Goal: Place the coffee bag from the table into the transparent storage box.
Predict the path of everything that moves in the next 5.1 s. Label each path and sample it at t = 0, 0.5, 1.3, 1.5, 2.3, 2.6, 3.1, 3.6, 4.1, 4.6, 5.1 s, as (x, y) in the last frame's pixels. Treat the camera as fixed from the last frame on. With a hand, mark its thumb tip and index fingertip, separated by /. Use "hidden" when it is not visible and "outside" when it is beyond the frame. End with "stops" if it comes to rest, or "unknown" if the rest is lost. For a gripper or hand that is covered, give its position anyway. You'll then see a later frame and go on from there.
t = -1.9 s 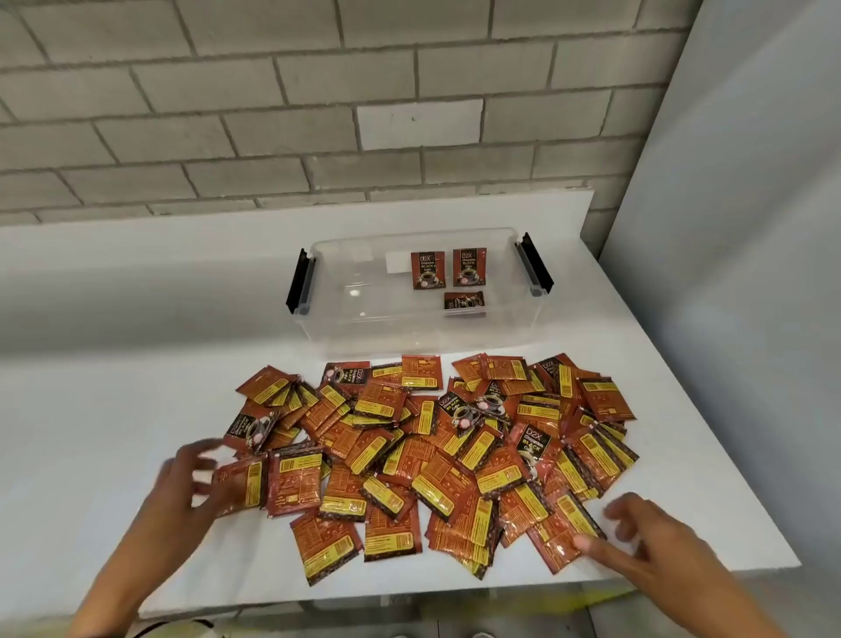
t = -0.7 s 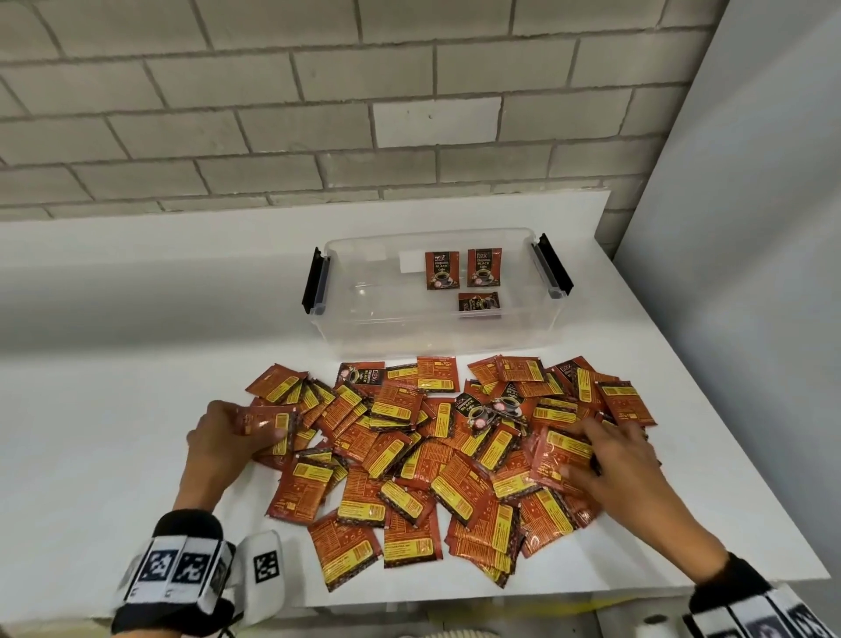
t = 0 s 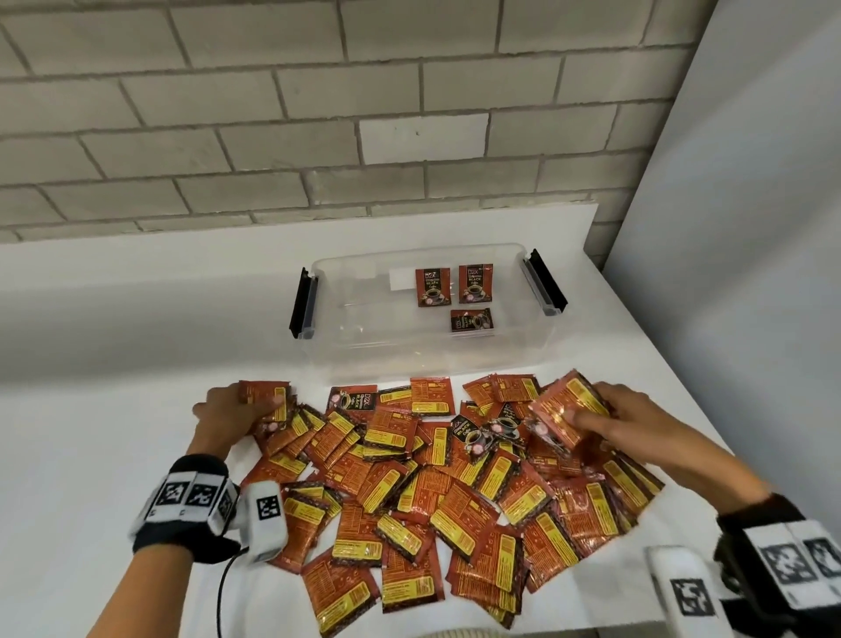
bunch of red-orange coffee sachets: (268, 405) (257, 392) (285, 419) (277, 413) (407, 309) (408, 319) stops
bunch of red-orange coffee sachets: (569, 409) (521, 390) (529, 312) (514, 282) (450, 317) stops
bunch of red-orange coffee sachets: hidden hidden hidden hidden hidden hidden (333, 432) (335, 414) (296, 428) (307, 400) (312, 429)
bunch of red-orange coffee sachets: hidden hidden hidden hidden hidden hidden hidden hidden (528, 397) (533, 388) (500, 387)
left hand: (282, 394)/(263, 398) (272, 382)/(263, 375) (303, 417)/(285, 409) (294, 413)/(276, 404) (410, 316)/(410, 302) (401, 326)/(398, 293) (339, 406)/(349, 392) (341, 405)/(329, 406) (304, 422)/(282, 423) (324, 386)/(303, 378) (324, 424)/(301, 421)
right hand: (561, 415)/(565, 412) (513, 399)/(530, 380) (524, 321)/(514, 303) (512, 292)/(503, 271) (467, 339)/(458, 299) (470, 320)/(466, 289) (486, 413)/(505, 379) (494, 413)/(520, 377) (498, 412)/(525, 374) (515, 413)/(530, 378) (479, 394)/(501, 383)

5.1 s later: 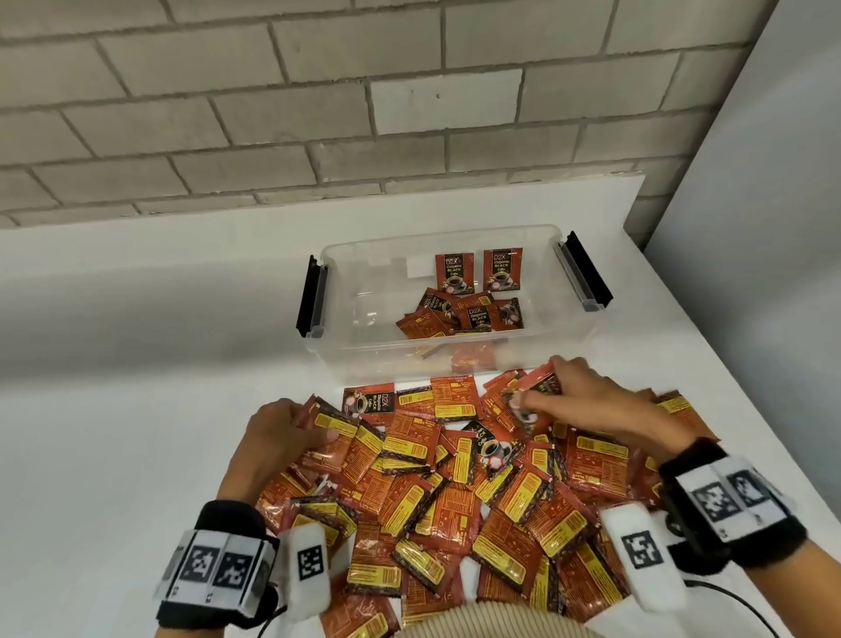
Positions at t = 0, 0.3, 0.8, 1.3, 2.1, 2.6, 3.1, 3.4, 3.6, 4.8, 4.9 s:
bunch of red-orange coffee sachets: (325, 435) (335, 405) (422, 437) (425, 424) (387, 469) (391, 458) (418, 295) (434, 277) (439, 302) (438, 309) (438, 309)
bunch of red-orange coffee sachets: (532, 395) (508, 395) (500, 436) (484, 439) (524, 456) (512, 452) (522, 295) (502, 276) (494, 300) stops
left hand: (337, 430)/(312, 426) (349, 395)/(326, 373) (433, 438)/(406, 404) (437, 426)/(421, 380) (406, 475)/(388, 453) (402, 447)/(383, 419) (432, 292)/(416, 273) (447, 271)/(427, 255) (452, 301)/(424, 265) (405, 419)/(381, 391) (402, 419)/(382, 387)
right hand: (509, 403)/(533, 389) (495, 416)/(518, 370) (484, 451)/(483, 433) (471, 464)/(479, 404) (523, 483)/(528, 453) (505, 468)/(519, 397) (514, 299)/(517, 266) (492, 279)/(502, 255) (492, 300)/(502, 261) (475, 414)/(480, 384) (479, 419)/(483, 372)

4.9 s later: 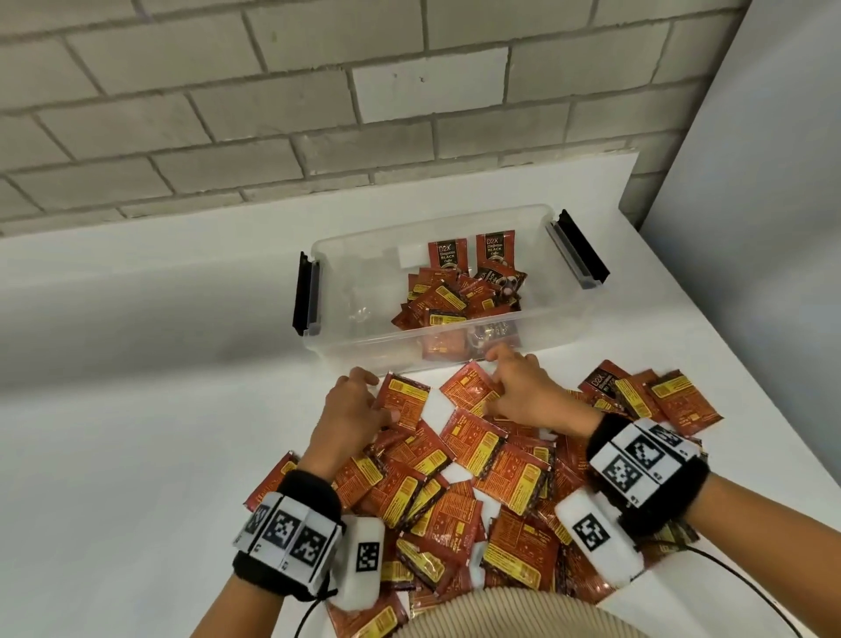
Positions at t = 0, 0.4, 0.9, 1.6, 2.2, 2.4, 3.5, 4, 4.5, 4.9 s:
bunch of red-orange coffee sachets: (401, 401) (406, 397) (429, 427) (477, 434) (478, 402) (525, 388) (525, 364) (447, 256) (439, 289) (436, 292)
bunch of red-orange coffee sachets: (470, 388) (513, 351) (523, 416) (594, 448) (661, 401) (684, 398) (642, 377) (541, 252) (487, 283) (490, 290)
left hand: (401, 412)/(380, 381) (407, 403)/(408, 393) (425, 434)/(424, 414) (472, 447)/(467, 385) (478, 405)/(477, 378) (534, 395)/(533, 363) (528, 367)/(530, 344) (452, 259)/(447, 244) (425, 293)/(426, 251) (374, 364)/(382, 342)
right hand: (479, 409)/(481, 361) (511, 356)/(498, 351) (518, 433)/(522, 381) (588, 462)/(586, 399) (640, 425)/(655, 366) (666, 412)/(687, 365) (635, 385)/(648, 353) (538, 251)/(545, 225) (499, 286)/(492, 246) (552, 328)/(556, 326)

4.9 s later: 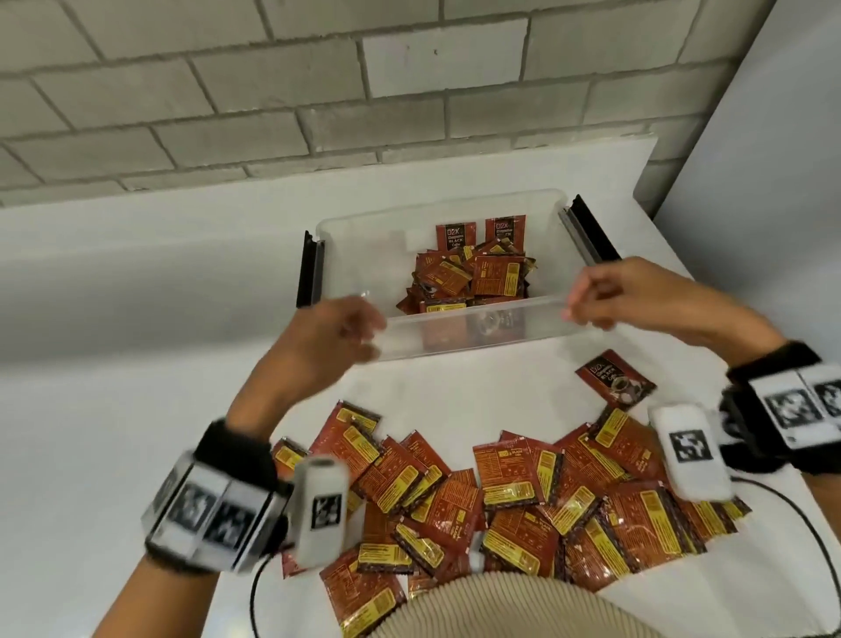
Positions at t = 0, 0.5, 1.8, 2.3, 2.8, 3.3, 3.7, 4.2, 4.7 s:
bunch of red-orange coffee sachets: (347, 439) (348, 433) (272, 416) (316, 539) (319, 526) (336, 502) (336, 465) (351, 444) (390, 287)
bunch of red-orange coffee sachets: (615, 379) (608, 376) (711, 491) (677, 469) (690, 493) (642, 491) (632, 406) (579, 388) (572, 265)
left hand: (379, 347)/(387, 325) (348, 448)/(336, 409) (278, 418)/(270, 392) (318, 540)/(319, 513) (321, 529)/(320, 495) (342, 513)/(340, 460) (338, 479)/(335, 448) (360, 446)/(350, 425) (396, 284)/(389, 264)
right hand: (562, 317)/(566, 314) (581, 394)/(617, 355) (687, 515)/(677, 451) (660, 489)/(690, 448) (662, 517)/(667, 466) (623, 508)/(649, 471) (609, 424)/(616, 394) (563, 409)/(585, 371) (557, 288)/(565, 251)

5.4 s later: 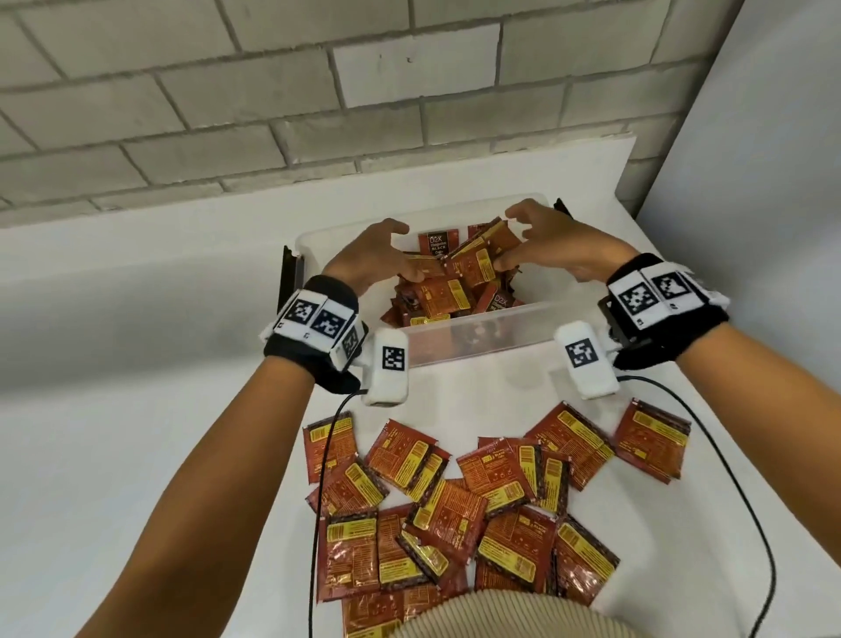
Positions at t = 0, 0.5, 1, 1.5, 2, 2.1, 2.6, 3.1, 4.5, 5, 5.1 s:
bunch of red-orange coffee sachets: (330, 446) (331, 453) (319, 429) (394, 462) (363, 442) (348, 473) (350, 481) (327, 505) (348, 553) (408, 253) (426, 250)
bunch of red-orange coffee sachets: (652, 439) (650, 440) (642, 419) (576, 446) (578, 392) (544, 433) (519, 432) (579, 436) (545, 415) (504, 252) (500, 253)
left hand: (421, 278)/(410, 230) (352, 430)/(377, 406) (340, 432)/(325, 417) (408, 473)/(418, 435) (383, 447)/(366, 425) (374, 482)/(361, 457) (369, 480)/(366, 461) (344, 521)/(349, 475) (358, 545)/(356, 518) (422, 247)/(413, 228) (435, 250)/(425, 224)
right hand: (493, 267)/(502, 218) (631, 441)/(644, 381) (610, 431)/(625, 386) (561, 471)/(582, 411) (561, 404)/(563, 377) (536, 448)/(538, 427) (508, 446)/(516, 400) (573, 459)/(564, 417) (549, 445)/(532, 396) (505, 270)/(503, 235) (496, 269)/(501, 234)

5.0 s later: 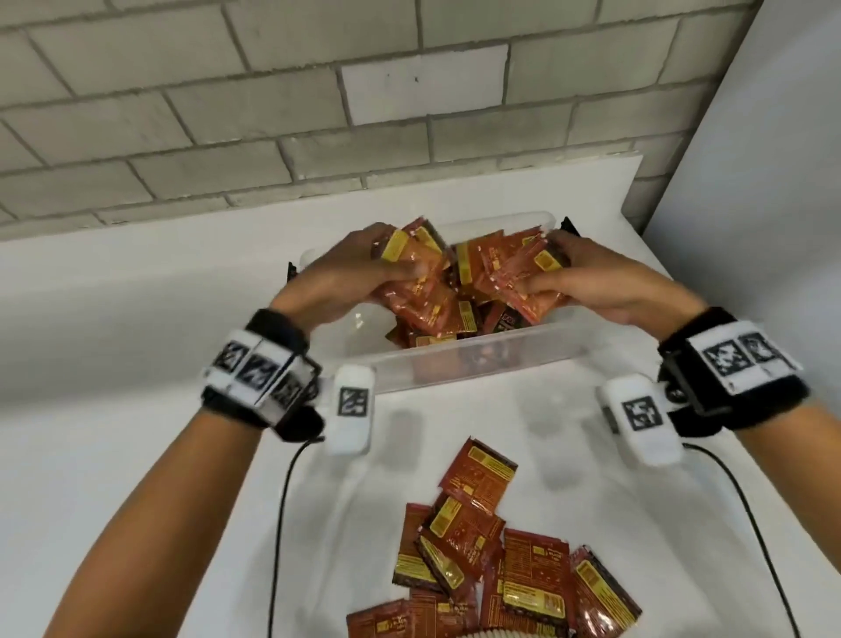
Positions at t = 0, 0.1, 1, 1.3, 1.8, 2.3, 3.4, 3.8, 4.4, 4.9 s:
bunch of red-orange coffee sachets: (415, 274) (433, 270) (429, 295) (429, 295) (429, 295) (429, 295) (429, 295) (429, 295) hidden hidden
bunch of red-orange coffee sachets: (513, 272) (508, 273) (494, 287) (494, 287) (494, 287) (494, 287) (494, 287) (494, 287) hidden hidden
bunch of red-orange coffee sachets: (451, 542) (451, 542) (451, 542) (452, 534) (441, 541) (437, 545) outside outside (420, 304) (422, 290)
bunch of red-orange coffee sachets: (534, 579) (534, 579) (534, 579) (534, 579) (539, 590) (524, 593) (560, 576) (509, 584) (529, 277) (499, 279)
left hand: (430, 268)/(421, 248) (442, 269)/(432, 243) (465, 460)/(457, 429) (471, 540)/(457, 453) (446, 553)/(438, 529) (437, 563)/(457, 503) outside/(426, 625) outside/(457, 601) (430, 294)/(422, 269) (413, 297)/(397, 245)
right hand: (514, 291)/(511, 255) (504, 289)/(508, 253) (488, 459)/(461, 425) (492, 494)/(484, 450) (549, 633)/(523, 590) (547, 634)/(491, 563) (576, 633)/(538, 542) (533, 633)/(489, 561) (528, 300)/(509, 279) (497, 295)/(510, 240)

